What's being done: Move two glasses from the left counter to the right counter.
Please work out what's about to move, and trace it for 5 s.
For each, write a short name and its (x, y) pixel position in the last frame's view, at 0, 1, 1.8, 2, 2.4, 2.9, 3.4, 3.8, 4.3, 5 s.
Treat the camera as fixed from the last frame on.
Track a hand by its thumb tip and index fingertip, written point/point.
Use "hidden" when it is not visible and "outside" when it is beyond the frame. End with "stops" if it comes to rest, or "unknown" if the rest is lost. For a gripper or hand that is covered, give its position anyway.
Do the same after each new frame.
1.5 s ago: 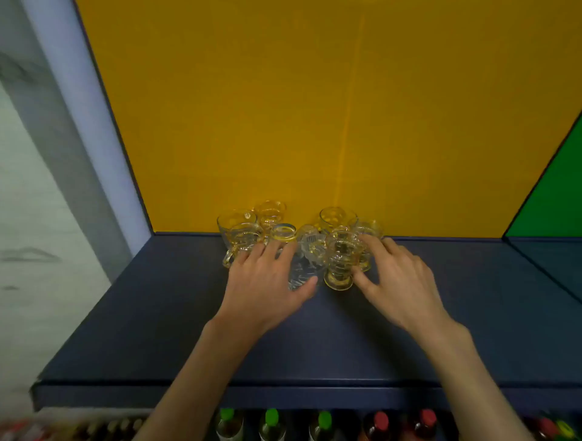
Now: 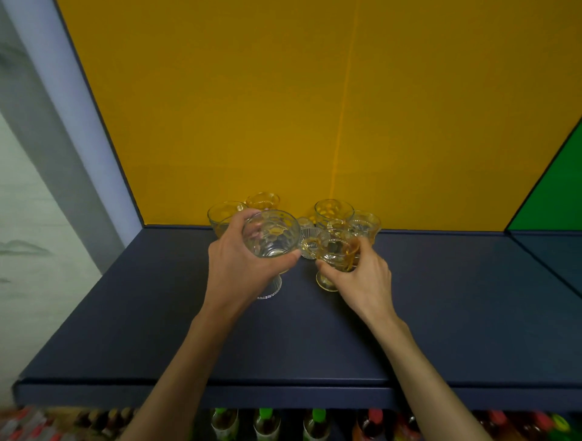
clear glass tumbler: (271, 236) (534, 303) outside outside outside outside outside outside outside outside
amber footed glass mug: (336, 260) outside outside outside outside outside outside outside outside outside
left hand: (303, 254)/(263, 211) outside/(527, 267) outside outside outside outside outside outside outside outside
right hand: (317, 261)/(343, 248) outside outside outside outside outside outside outside outside outside

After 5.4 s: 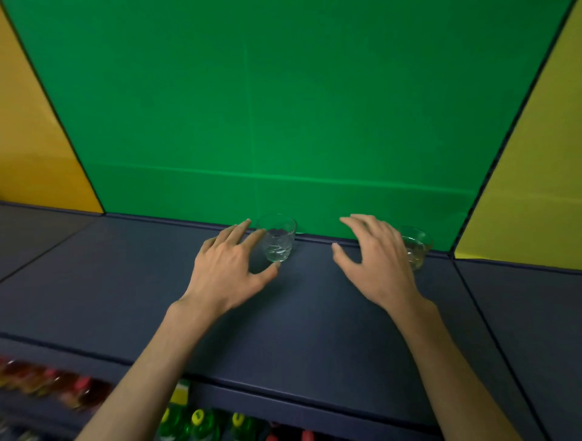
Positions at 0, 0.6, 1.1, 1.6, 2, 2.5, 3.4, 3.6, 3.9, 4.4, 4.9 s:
left hand: (279, 262)/(263, 229) outside/(14, 289) outside outside outside outside outside outside outside outside outside
right hand: (336, 244)/(344, 221) (68, 311)/(84, 278) outside outside outside outside outside outside outside outside outside

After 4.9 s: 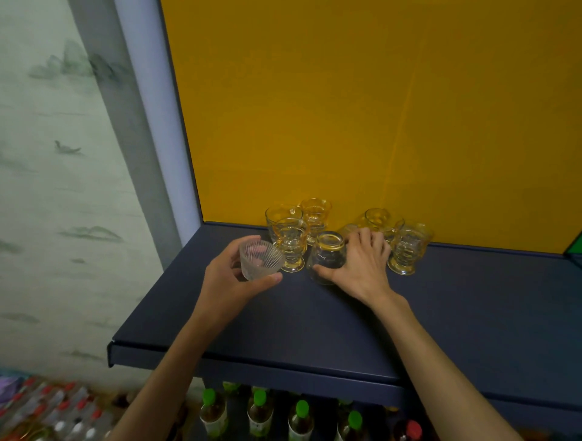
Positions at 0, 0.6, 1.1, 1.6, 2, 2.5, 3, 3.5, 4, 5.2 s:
small ribbed glass cup: (260, 260) (273, 261) (272, 265) (290, 274) (361, 285) outside outside outside outside outside
clear glass tumbler: (329, 256) (333, 268) (335, 257) (353, 263) (443, 291) outside outside outside outside outside
left hand: (282, 277)/(262, 238) (292, 282)/(275, 239) (284, 288)/(272, 246) (303, 297)/(291, 253) (379, 319)/(365, 266) outside outside outside outside outside
right hand: (312, 264)/(345, 241) (314, 285)/(348, 255) (318, 279)/(343, 250) (332, 265)/(380, 232) (417, 291)/(467, 262) outside outside outside outside outside

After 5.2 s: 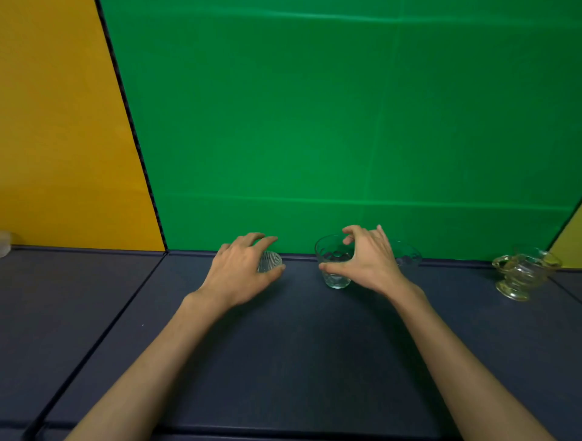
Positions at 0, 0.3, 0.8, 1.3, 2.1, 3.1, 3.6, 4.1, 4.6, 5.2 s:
left hand: (285, 264)/(274, 235) (280, 263)/(270, 236) (285, 266)/(272, 239) (256, 291)/(240, 257) outside outside outside outside outside outside
right hand: (318, 263)/(344, 229) (318, 265)/(344, 233) (320, 256)/(341, 225) (271, 284)/(274, 254) outside outside outside outside outside outside

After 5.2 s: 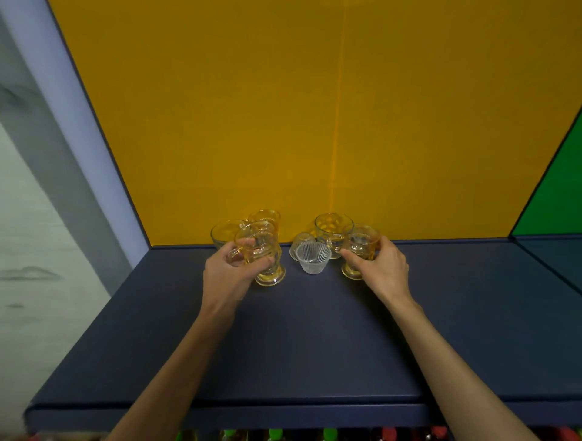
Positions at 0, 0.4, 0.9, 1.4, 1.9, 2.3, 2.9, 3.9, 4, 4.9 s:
amber footed glass mug: (261, 254) (272, 255) (356, 269) outside outside outside outside outside outside outside
amber footed glass mug: (359, 252) (361, 258) (443, 289) outside outside outside outside outside outside outside
left hand: (275, 261)/(258, 244) (284, 264)/(271, 244) (369, 286)/(354, 255) outside outside outside outside outside outside outside
right hand: (341, 249)/(363, 241) (344, 259)/(363, 245) (423, 288)/(453, 277) outside outside outside outside outside outside outside

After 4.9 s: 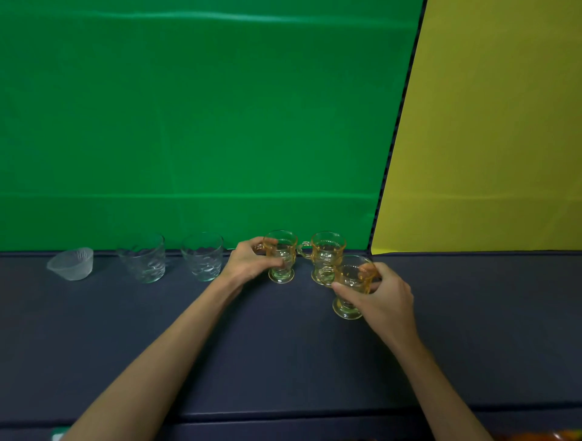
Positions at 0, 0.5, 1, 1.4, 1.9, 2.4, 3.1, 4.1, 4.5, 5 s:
amber footed glass mug: (352, 286) (335, 282) (331, 281) (329, 279) (329, 279) (329, 279) hidden hidden hidden hidden
left hand: (285, 268)/(278, 249) (285, 263)/(269, 231) (289, 280)/(272, 249) (296, 301)/(274, 265) (217, 365)/(189, 317) outside outside outside outside outside
right hand: (332, 284)/(358, 273) (317, 282)/(343, 272) (314, 285)/(339, 269) (332, 282)/(350, 252) (242, 344)/(246, 306) outside outside outside outside outside

